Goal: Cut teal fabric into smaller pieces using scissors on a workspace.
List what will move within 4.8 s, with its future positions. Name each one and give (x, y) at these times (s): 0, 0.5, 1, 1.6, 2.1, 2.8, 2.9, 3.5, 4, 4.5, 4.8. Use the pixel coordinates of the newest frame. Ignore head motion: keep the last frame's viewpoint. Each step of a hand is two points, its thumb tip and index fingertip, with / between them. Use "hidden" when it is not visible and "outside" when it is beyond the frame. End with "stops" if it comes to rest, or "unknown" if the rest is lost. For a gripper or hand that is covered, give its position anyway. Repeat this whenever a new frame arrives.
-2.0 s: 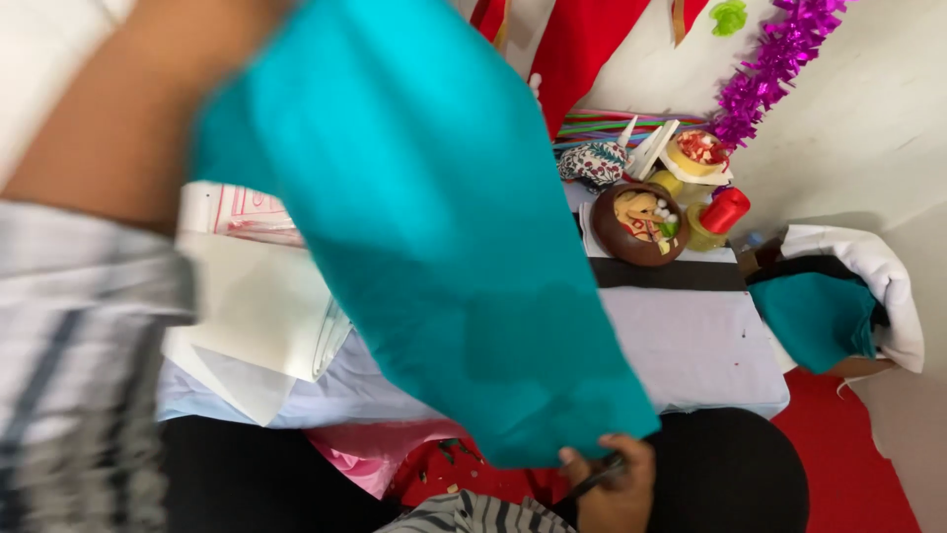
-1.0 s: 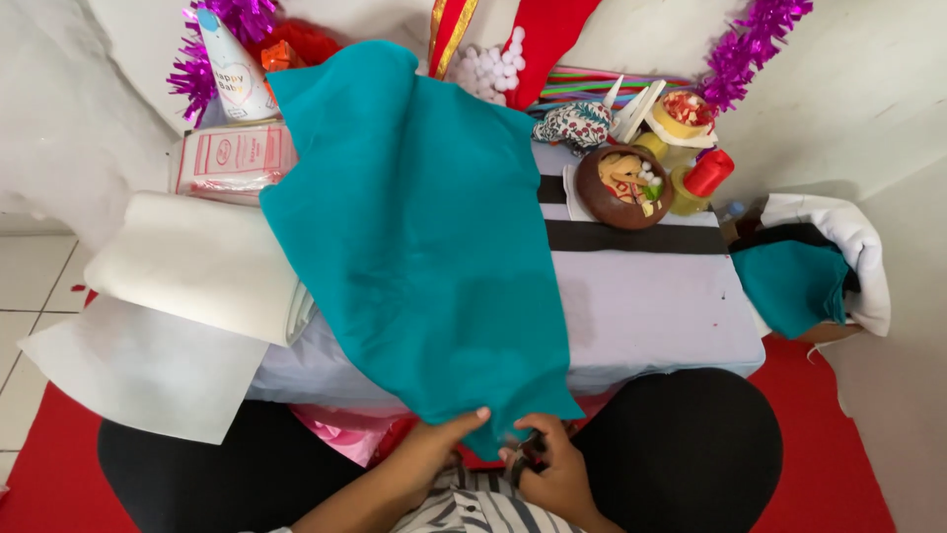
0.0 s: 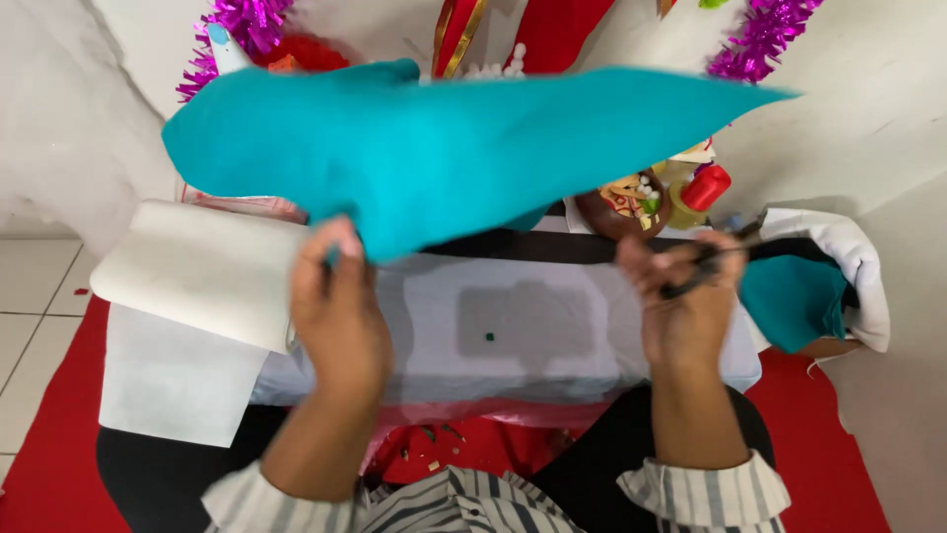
teal fabric sheet: (429, 155) (388, 231) (381, 243) (400, 246) (393, 263) (399, 197) (395, 202) (394, 254) (411, 251) stops
black-handled scissors: (707, 261) (579, 359) (612, 353) (577, 292) (514, 221) (539, 53) (556, 116) (443, 294) (617, 227) (562, 261) (542, 274)
left hand: (354, 249)/(343, 232) (315, 383)/(286, 358) (453, 384)/(462, 372) (465, 354)/(491, 390) (442, 418)/(453, 437) (466, 312)/(476, 328) (475, 302)/(486, 320) (514, 393)/(536, 417) (529, 480)/(534, 465) (346, 227)/(370, 193) (288, 217)/(258, 280)
right hand: (670, 263)/(700, 240) (558, 356)/(549, 345) (563, 337)/(593, 311) (560, 309)/(568, 278) (497, 237)/(519, 226) (552, 92)/(573, 57) (558, 126)/(565, 117) (440, 300)/(436, 270) (605, 224)/(612, 196) (605, 260)/(595, 244) (557, 214)/(568, 243)

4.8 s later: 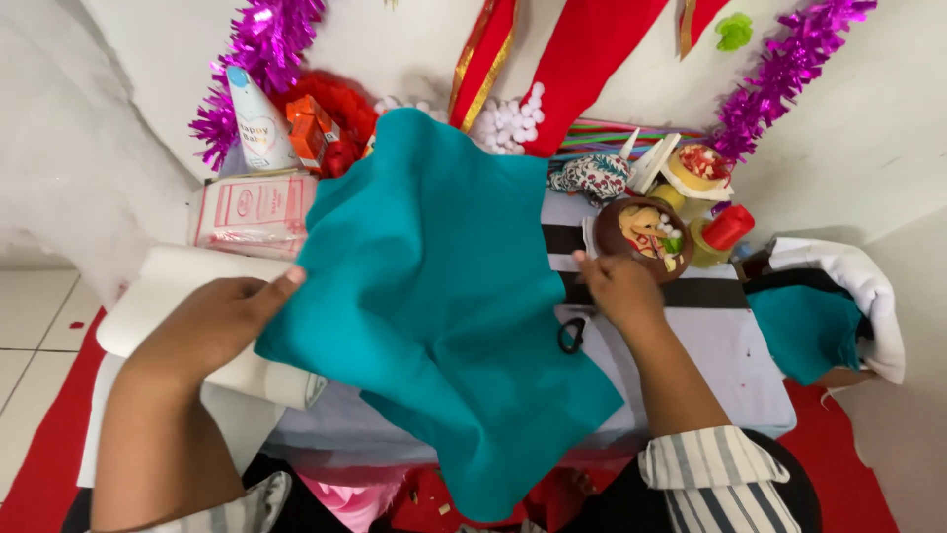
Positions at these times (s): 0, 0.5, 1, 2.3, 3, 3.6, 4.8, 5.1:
teal fabric sheet: (432, 296) (474, 248) (509, 284) (435, 307) (443, 294) (448, 297) stops
left hand: (305, 267)/(270, 332) (281, 249)/(318, 234) (210, 192)/(151, 153) (274, 242)/(256, 208) (290, 244)/(275, 216) (300, 303)/(265, 238) (307, 374)/(283, 284) (302, 288)/(278, 255)
right hand: (577, 254)/(587, 282) (669, 209)/(638, 179) (837, 206)/(823, 219) (599, 273)/(609, 281) (608, 223)/(620, 221) (625, 321)/(639, 329) (629, 336)/(642, 336) (608, 276)/(616, 293)

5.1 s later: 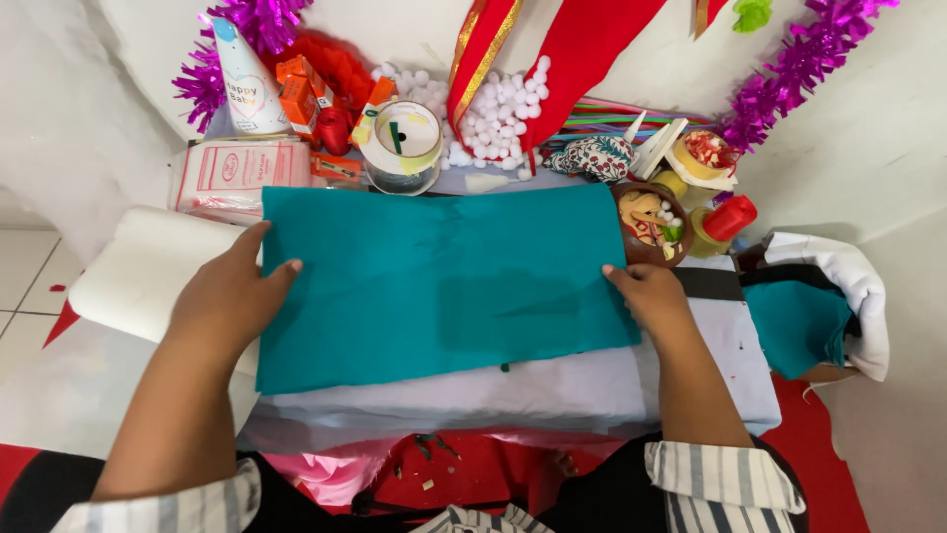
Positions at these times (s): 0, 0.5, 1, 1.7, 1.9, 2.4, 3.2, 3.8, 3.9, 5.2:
teal fabric sheet: (444, 281) (449, 307) (445, 322) (456, 320) (464, 325) (549, 340) (319, 272) (302, 295) (310, 292) (303, 304)
black-handled scissors: hidden hidden hidden hidden hidden hidden (612, 301) (612, 301) (612, 301) (617, 341)
left hand: (292, 261)/(268, 226) (264, 265)/(283, 221) (459, 296)/(457, 250) (349, 242)/(364, 212) (353, 249)/(349, 235) (378, 275)/(390, 234) unknown
right hand: (607, 265)/(614, 283) (628, 316)/(634, 316) (465, 305)/(462, 268) (573, 259)/(567, 236) (586, 257)/(590, 252) (748, 299)/(724, 282) (605, 423)/(586, 419) (519, 370)/(519, 370) (534, 352)/(533, 345) (612, 347)/(617, 337)

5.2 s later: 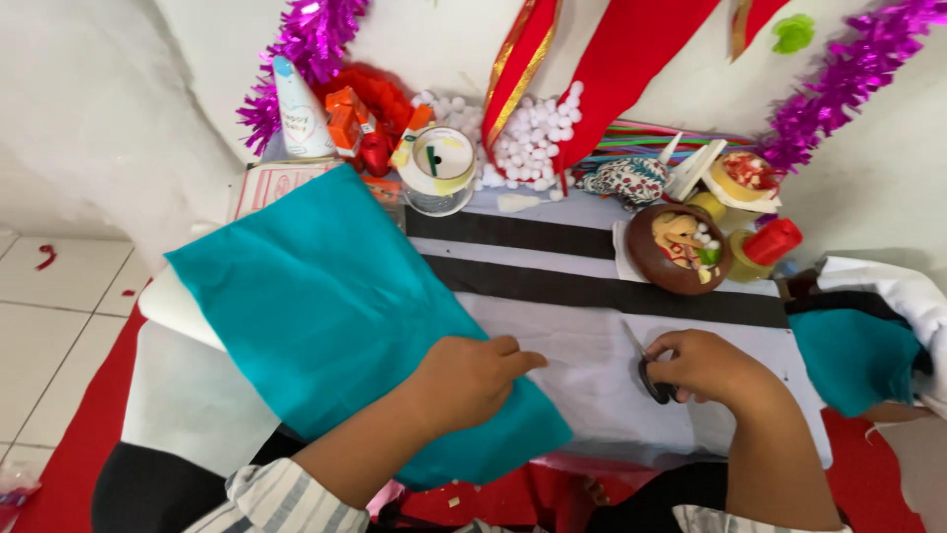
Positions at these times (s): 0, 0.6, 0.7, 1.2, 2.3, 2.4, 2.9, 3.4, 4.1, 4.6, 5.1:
black-handled scissors: (648, 367) (632, 405) (628, 398) (602, 412) (570, 499) (575, 491) (570, 493) (565, 489) (582, 498) (588, 503) (565, 489)
left hand: (506, 372)/(536, 359) (466, 318)/(497, 324) (471, 324)/(500, 332) (556, 453)/(534, 468) (518, 458)/(538, 492) (519, 458)/(537, 479) (521, 469)/(538, 485) (511, 483)/(531, 487) (501, 476)/(514, 488) stops
right hand: (644, 372)/(650, 363) (675, 443)/(603, 417) (677, 432)/(596, 423) (647, 428)/(575, 432) (599, 500)/(544, 503) (609, 493)/(549, 501) (597, 471)/(544, 500) (577, 472)/(541, 503) (609, 479)/(571, 524) (614, 487)/outside (587, 461)/(558, 521)

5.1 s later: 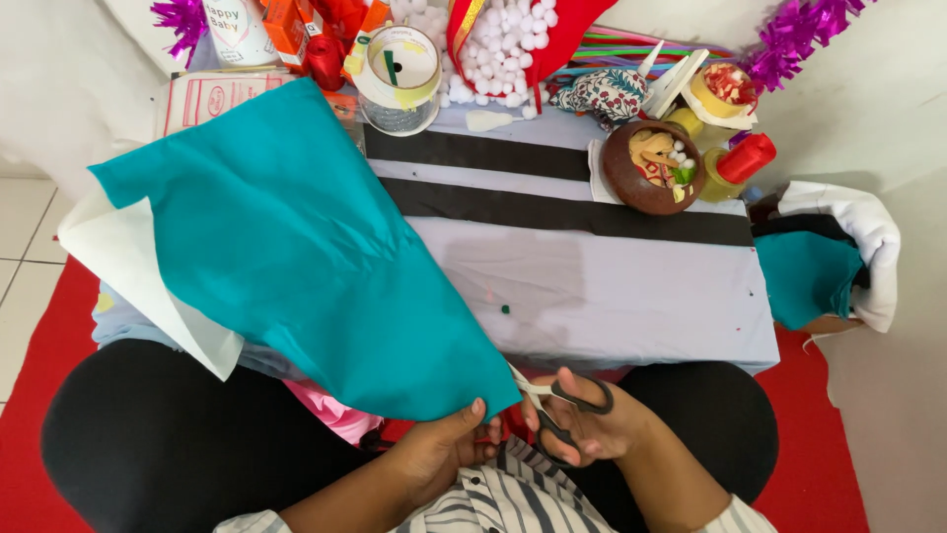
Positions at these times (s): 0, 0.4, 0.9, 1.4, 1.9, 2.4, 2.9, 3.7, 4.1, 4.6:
black-handled scissors: (545, 395) (541, 394) (536, 387) (509, 391) (540, 394) (551, 409) (568, 406) (540, 383) (515, 363) (539, 345)
left hand: (481, 397)/(497, 406) (481, 400)/(498, 413) (455, 375)/(488, 429) (468, 385)/(496, 420) (525, 485)/(467, 490) (522, 390)/(511, 362) (477, 347)/(479, 325) (459, 332)/(468, 295) (480, 365)/(504, 329) (517, 392)/(500, 320)
right hand: (563, 373)/(535, 428) (579, 369)/(533, 430) (568, 375)/(516, 417) (529, 368)/(488, 416) (556, 387)/(509, 410) (557, 392)/(510, 422) (588, 402)/(541, 432) (560, 364)/(514, 413) (534, 332)/(480, 389) (553, 320)/(514, 367)

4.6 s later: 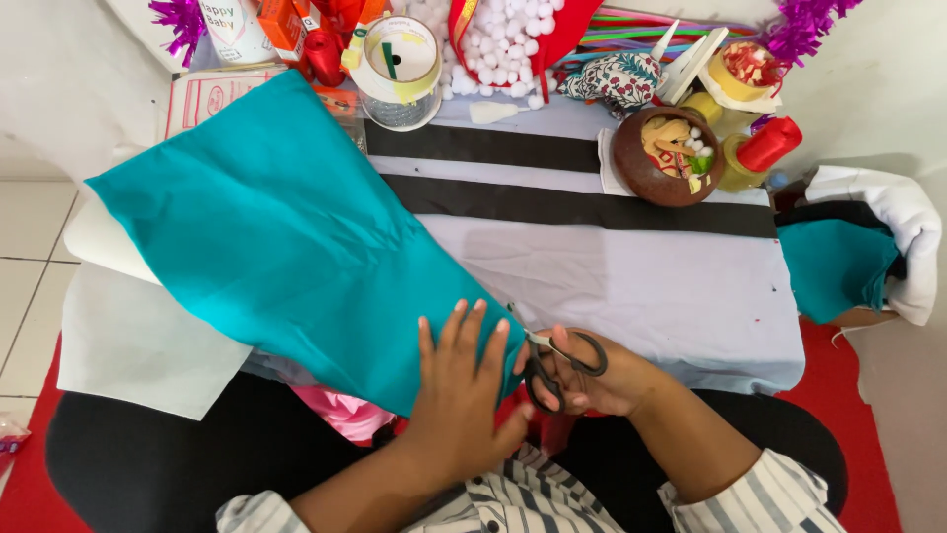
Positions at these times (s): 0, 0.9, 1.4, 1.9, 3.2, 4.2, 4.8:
teal fabric sheet: (308, 249) (305, 245) (302, 244) (305, 243) (330, 269) (339, 282) (351, 303)
black-handled scissors: (545, 349) (541, 354) (534, 337) (534, 341) (527, 311) (521, 299) (515, 296)
left hand: (522, 397)/(504, 323) (501, 386)/(501, 320) (507, 403)/(507, 331) (509, 405)/(507, 332) (518, 444)/(524, 371) (526, 500)/(534, 409) (531, 487)/(560, 445)
right hand: (558, 323)/(520, 371) (541, 332)/(525, 365) (539, 312)/(523, 364) (525, 325)/(520, 356) (509, 288)/(522, 326) (489, 270)/(504, 309) (487, 261)/(505, 309)

